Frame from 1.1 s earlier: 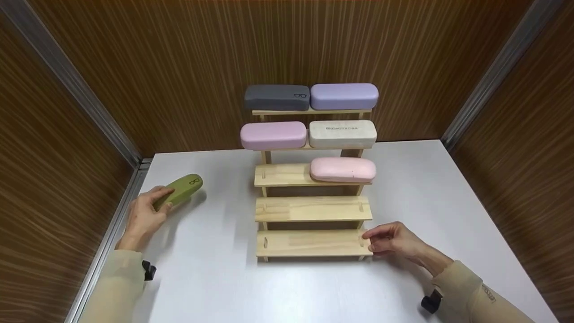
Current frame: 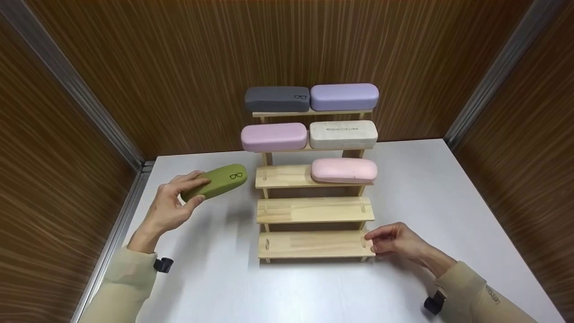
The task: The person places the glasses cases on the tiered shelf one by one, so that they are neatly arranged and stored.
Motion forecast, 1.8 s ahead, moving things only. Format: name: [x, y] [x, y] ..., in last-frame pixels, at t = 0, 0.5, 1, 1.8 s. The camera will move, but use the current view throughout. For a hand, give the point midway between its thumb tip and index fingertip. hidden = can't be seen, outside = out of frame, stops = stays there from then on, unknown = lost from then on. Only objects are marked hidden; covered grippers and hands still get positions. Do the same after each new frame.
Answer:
olive green glasses case: [214, 182] [236, 175] [260, 171] [275, 173]
left hand: [212, 187] [233, 180] [257, 176] [274, 176]

